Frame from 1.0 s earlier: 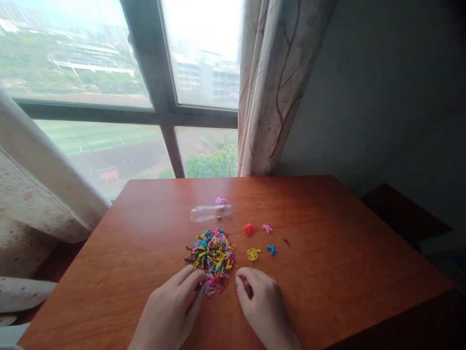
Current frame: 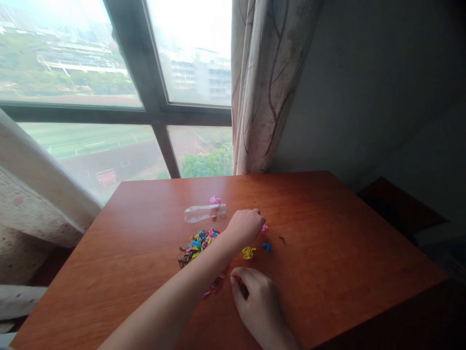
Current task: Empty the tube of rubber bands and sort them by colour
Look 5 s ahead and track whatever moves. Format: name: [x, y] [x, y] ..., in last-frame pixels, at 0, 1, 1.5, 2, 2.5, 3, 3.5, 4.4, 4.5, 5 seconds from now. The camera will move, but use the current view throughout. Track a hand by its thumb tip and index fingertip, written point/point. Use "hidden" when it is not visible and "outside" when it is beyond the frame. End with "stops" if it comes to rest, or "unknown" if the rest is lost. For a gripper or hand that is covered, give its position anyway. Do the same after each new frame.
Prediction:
yellow rubber band: hidden hidden hidden [220, 273] [229, 268] [216, 279] [212, 280] [211, 284] [210, 282] [233, 276]
left hand: [259, 225]/[258, 228] [204, 265]/[209, 265] [187, 290]/[194, 290] [194, 288]/[201, 288] [194, 288]/[200, 287] [200, 292]/[205, 280] [200, 289]/[208, 280] [201, 291]/[212, 282] stops
right hand: [239, 279]/[232, 285] [237, 280]/[230, 284] [228, 277]/[223, 276] [225, 273]/[222, 279] [236, 273]/[233, 277] [223, 285]/[218, 287] [219, 288]/[213, 289] [215, 292]/[208, 287] [216, 290]/[208, 288] [238, 273]/[233, 274]

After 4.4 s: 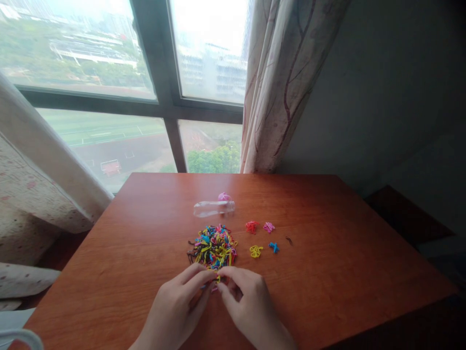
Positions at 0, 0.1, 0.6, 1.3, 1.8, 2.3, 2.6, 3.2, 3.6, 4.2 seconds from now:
yellow rubber band: [218, 278] [218, 276] [240, 272] [255, 251] hidden hidden hidden hidden hidden hidden
brown rubber band: hidden hidden hidden hidden [227, 274] [239, 268] [261, 254] [289, 240] stops
left hand: [210, 284]/[220, 276] [210, 284]/[220, 277] [208, 282]/[217, 278] [207, 282]/[217, 280] [210, 280]/[219, 276] [230, 268]/[237, 270] [225, 272]/[231, 274] [196, 284]/[204, 279] [194, 288]/[200, 286] [190, 283]/[197, 286]
right hand: [222, 286]/[215, 281] [223, 284]/[215, 282] [245, 269]/[240, 270] [260, 254]/[258, 255] [237, 279]/[231, 281] [241, 275]/[238, 273] [268, 258]/[263, 259] [295, 242]/[294, 240] [274, 255]/[269, 253] [241, 280]/[233, 281]

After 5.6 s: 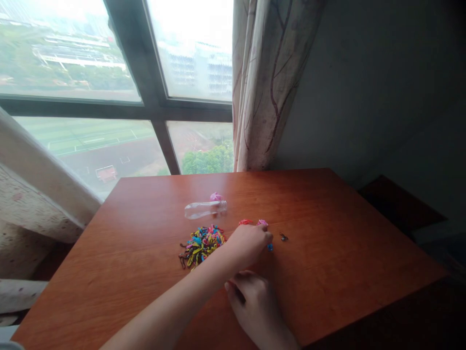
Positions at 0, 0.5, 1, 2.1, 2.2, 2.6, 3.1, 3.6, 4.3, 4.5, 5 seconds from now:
pink rubber band: [222, 272] [222, 272] [222, 271] [264, 224] [263, 224] hidden hidden hidden hidden hidden hidden
left hand: [263, 245]/[265, 246] [228, 248]/[233, 246] [188, 279]/[195, 277] [191, 282]/[197, 281] [191, 282]/[197, 282] [192, 285]/[199, 285] [190, 292]/[199, 291] [189, 290]/[198, 291] [199, 288]/[208, 287] [201, 288]/[210, 285] [199, 285]/[206, 284]
right hand: [234, 284]/[229, 292] [233, 282]/[225, 286] [230, 275]/[224, 275] [268, 224]/[268, 227] [268, 224]/[268, 227] [258, 245]/[254, 245] [239, 274]/[232, 279] [239, 276]/[232, 282] [217, 287]/[212, 281] [219, 283]/[214, 288] [223, 285]/[219, 290]

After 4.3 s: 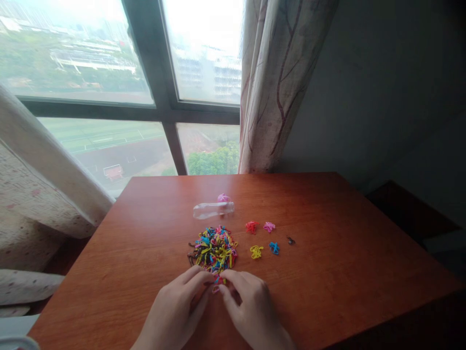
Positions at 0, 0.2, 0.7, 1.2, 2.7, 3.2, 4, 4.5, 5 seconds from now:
red rubber band: [219, 280] [219, 281] [222, 281] [234, 267] hidden hidden hidden hidden hidden
blue rubber band: hidden hidden [214, 277] [214, 277] [237, 273] [275, 248] hidden hidden hidden
pink rubber band: [216, 289] [216, 289] [216, 289] [216, 289] [216, 289] [216, 289] [219, 284] [273, 229] hidden
left hand: [208, 287]/[216, 286] [210, 287]/[218, 285] [208, 284]/[214, 284] [205, 285]/[213, 284] [211, 287]/[222, 282] [205, 292]/[213, 291] [212, 284]/[218, 286] [268, 232]/[270, 233] [259, 229]/[260, 231]
right hand: [225, 287]/[220, 281] [227, 283]/[222, 288] [231, 285]/[226, 290] [240, 270]/[236, 274] [247, 276]/[240, 278] [281, 252]/[277, 250] [251, 276]/[244, 273] [250, 279]/[241, 278] [249, 280]/[240, 279]

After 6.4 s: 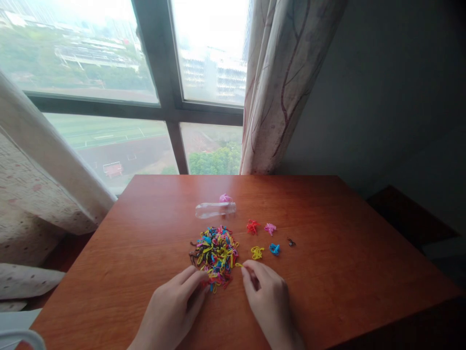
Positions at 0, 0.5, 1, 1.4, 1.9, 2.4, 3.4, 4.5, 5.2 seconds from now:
yellow rubber band: [239, 265] [256, 255] hidden hidden hidden hidden hidden hidden hidden
red rubber band: hidden hidden hidden hidden [214, 277] [215, 275] [235, 275] hidden hidden
left hand: [204, 285]/[211, 283] [204, 285]/[210, 283] [203, 284]/[210, 280] [206, 283]/[212, 282] [212, 282]/[216, 279] [208, 281]/[216, 279] [225, 276]/[228, 282] [226, 256]/[230, 257] [203, 289]/[205, 287]
right hand: [247, 268]/[242, 271] [261, 258]/[258, 258] [248, 273]/[241, 276] [246, 277]/[240, 280] [246, 277]/[239, 280] [246, 277]/[239, 280] [246, 276]/[240, 280] [245, 279]/[239, 284] [230, 292]/[225, 296]

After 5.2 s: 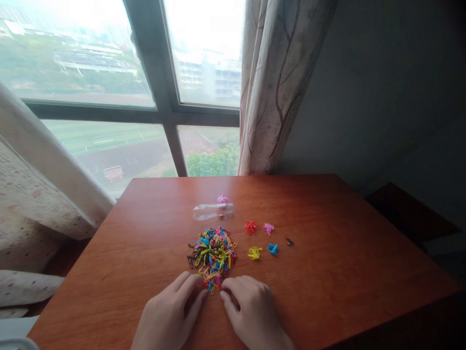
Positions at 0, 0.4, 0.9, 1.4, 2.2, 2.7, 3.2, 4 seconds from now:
red rubber band: hidden hidden [221, 283] [229, 277] hidden hidden hidden hidden
brown rubber band: hidden hidden hidden hidden hidden hidden [225, 275] [209, 279]
left hand: [201, 291]/[203, 289] [205, 288]/[209, 287] [207, 291]/[215, 284] [207, 291]/[215, 285] [206, 289]/[215, 285] [207, 289]/[213, 282] [207, 277]/[219, 277] [217, 281]/[218, 284]
right hand: [229, 293]/[224, 297] [226, 293]/[222, 289] [230, 287]/[222, 288] [239, 281]/[234, 285] [253, 245]/[247, 243] [240, 278]/[231, 276] [239, 280]/[229, 278] [235, 283]/[227, 275]

